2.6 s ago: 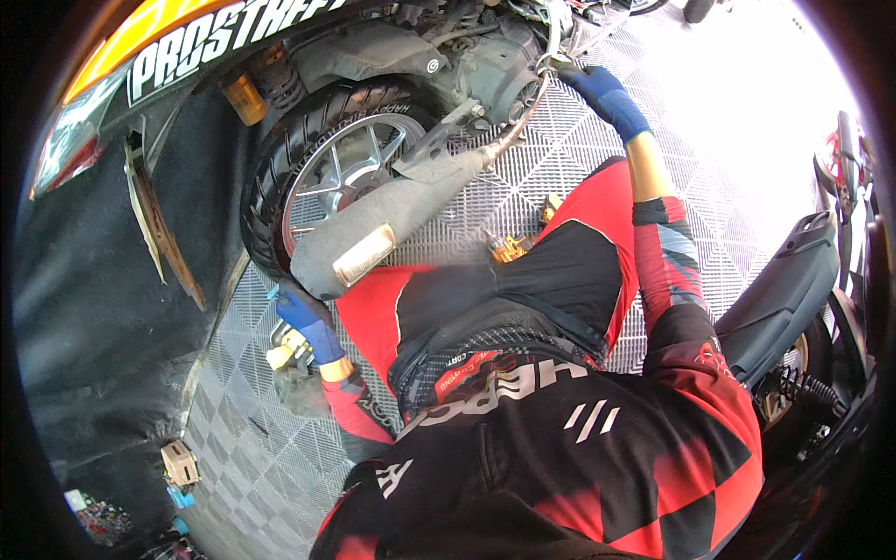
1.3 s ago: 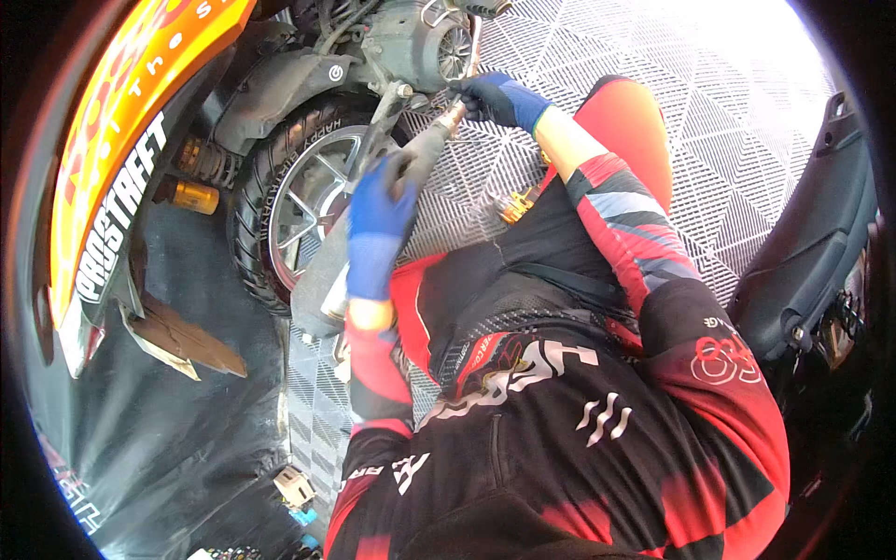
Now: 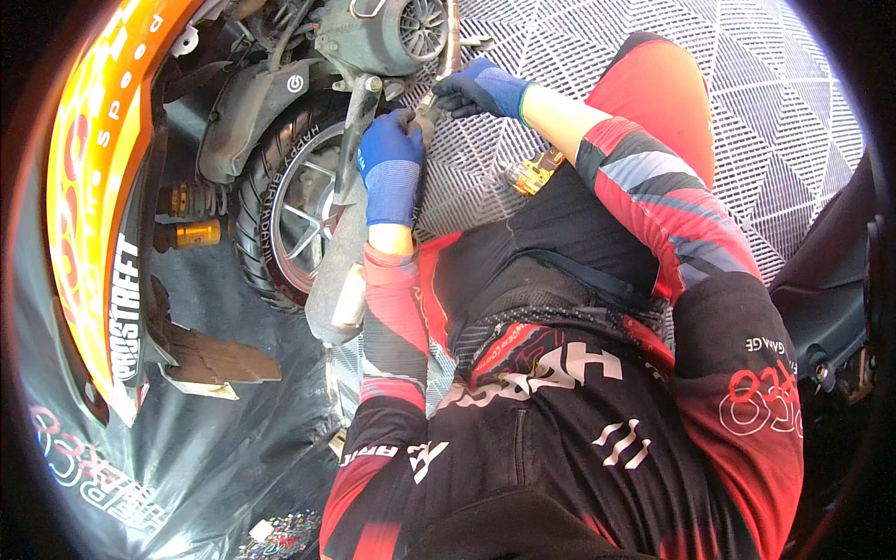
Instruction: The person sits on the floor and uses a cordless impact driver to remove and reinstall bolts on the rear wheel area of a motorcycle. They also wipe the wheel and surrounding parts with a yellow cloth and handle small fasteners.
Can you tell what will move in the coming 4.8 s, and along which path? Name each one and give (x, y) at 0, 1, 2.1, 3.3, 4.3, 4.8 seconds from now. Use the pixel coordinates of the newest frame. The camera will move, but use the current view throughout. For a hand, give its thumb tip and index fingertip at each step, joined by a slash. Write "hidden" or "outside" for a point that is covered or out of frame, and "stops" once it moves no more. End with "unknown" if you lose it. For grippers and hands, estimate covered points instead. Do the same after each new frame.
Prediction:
left hand: (419, 125)/(410, 116) (435, 107)/(417, 109) (444, 100)/(423, 96) stops
right hand: (438, 85)/(440, 95) (442, 77)/(443, 86) (488, 81)/(492, 73) (471, 117)/(476, 115) (523, 94)/(516, 93) (505, 129)/(505, 121)

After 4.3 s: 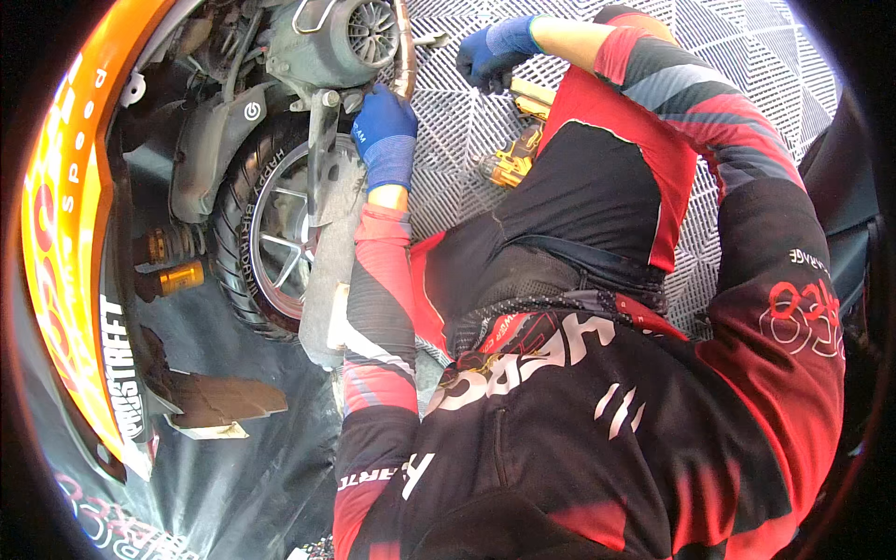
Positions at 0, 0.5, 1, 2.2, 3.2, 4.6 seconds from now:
right hand: (485, 85)/(478, 84) (472, 123)/(471, 115) (476, 120)/(476, 115) (474, 122)/(473, 120) (463, 178)/(460, 172) (411, 137)/(409, 148)

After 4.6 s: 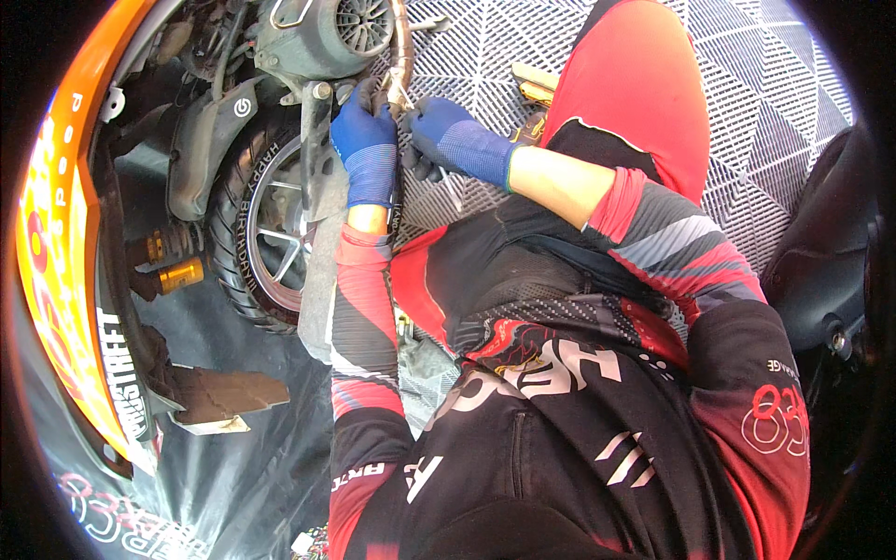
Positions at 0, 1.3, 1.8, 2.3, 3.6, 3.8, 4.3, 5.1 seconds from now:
silver offset ring wrench: (445, 179) (380, 173) (423, 152) (467, 134) (457, 139) (472, 139) (480, 132) (448, 172)
left hand: (385, 99)/(375, 83) (369, 113)/(366, 97) (430, 81)/(451, 88) (401, 78)/(420, 69) (405, 70)/(417, 63) (407, 72)/(419, 68) (404, 67)/(414, 65) (384, 107)/(413, 92)
right hand: (408, 127)/(406, 138) (376, 132)/(366, 149) (466, 76)/(455, 84) (447, 105)/(429, 113) (441, 112)/(424, 123) (443, 116)/(431, 126) (445, 116)/(430, 125) (419, 148)/(413, 161)

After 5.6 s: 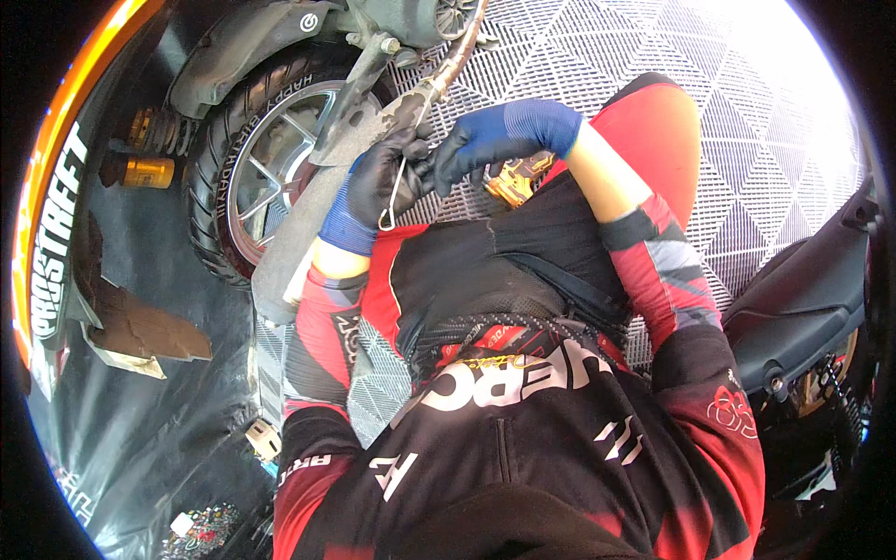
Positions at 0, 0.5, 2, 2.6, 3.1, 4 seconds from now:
silver offset ring wrench: (402, 168) (386, 141) (391, 133) (392, 131) (402, 137) (388, 139)
left hand: (409, 129)/(425, 129) (359, 140)/(365, 167) (362, 166)/(356, 186) (362, 166)/(356, 183) (372, 174)/(370, 194) (365, 166)/(361, 188)
right hand: (457, 171)/(452, 185) (433, 64)/(446, 82) (432, 71)/(440, 73) (425, 72)/(438, 76) (424, 75)/(438, 69) (433, 84)/(428, 79)

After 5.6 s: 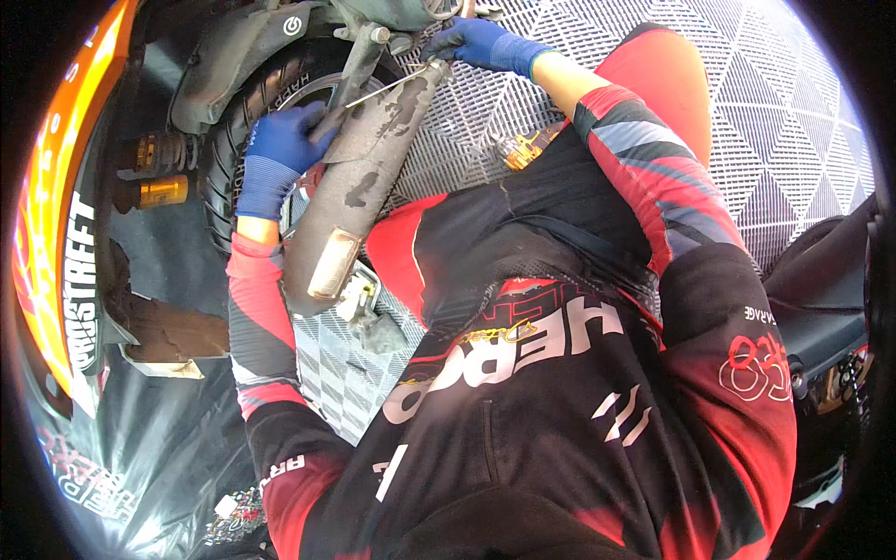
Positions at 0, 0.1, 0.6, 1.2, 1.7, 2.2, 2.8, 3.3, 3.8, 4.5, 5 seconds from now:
silver offset ring wrench: (370, 95) (371, 81) (464, 105) hidden hidden hidden hidden hidden hidden (461, 150) (375, 313)
left hand: (336, 117)/(322, 104) (334, 102)/(321, 88) (533, 145)/(488, 127) (420, 80)/(411, 61) (425, 72)/(418, 62) (428, 68)/(421, 50) (438, 71)/(430, 64) (444, 68)/(438, 52) (458, 64)/(448, 66) (438, 198)/(433, 195) (361, 347)/(370, 343)
right hand: (443, 54)/(428, 49) (443, 56)/(424, 37) (436, 80)/(433, 99) (563, 61)/(554, 42) outside (476, 20)/(478, 20) (470, 26)/(472, 27) (485, 22)/(481, 34) (478, 48)/(485, 44) (480, 93)/(486, 100) (492, 137)/(502, 126)

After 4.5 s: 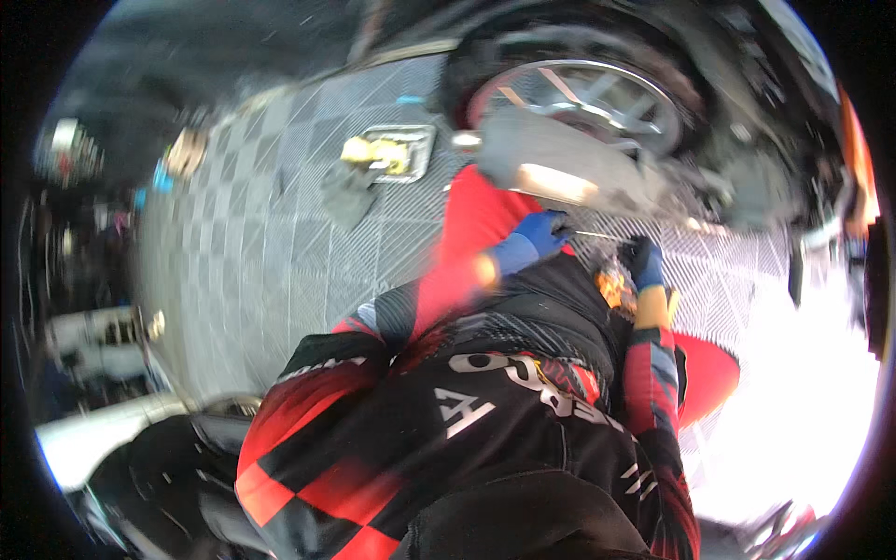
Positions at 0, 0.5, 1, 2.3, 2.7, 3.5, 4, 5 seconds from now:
silver offset ring wrench: (596, 235) (388, 194) hidden hidden hidden hidden hidden hidden
yellow cordless impact driver: (615, 287) (625, 294) (654, 316) (640, 300) (642, 286) hidden hidden hidden
metal tool tray: (396, 154) (396, 154) (396, 154) (396, 154) (393, 157) (329, 123) stops
grey cloth: (347, 195) (347, 195) (357, 191) (328, 101) stops
rubber mallet with blue handle: (417, 101) (417, 101) (417, 101) (417, 101) (417, 101) (423, 96) (346, 91) (357, 128)
left hand: (567, 236)/(566, 229) (337, 193)/(346, 201) (347, 157)/(334, 161) (438, 196)/(438, 196) (427, 167)/(428, 168) (456, 97)/(449, 87) (363, 98)/(359, 88) (286, 196)/(282, 204)
right hand: (638, 233)/(629, 236) (607, 252)/(613, 256) (652, 300)/(653, 294) (630, 306)/(640, 288) (634, 290)/(641, 281) (648, 312)/(657, 306) (652, 312)/(661, 308) (617, 289)/(630, 287)

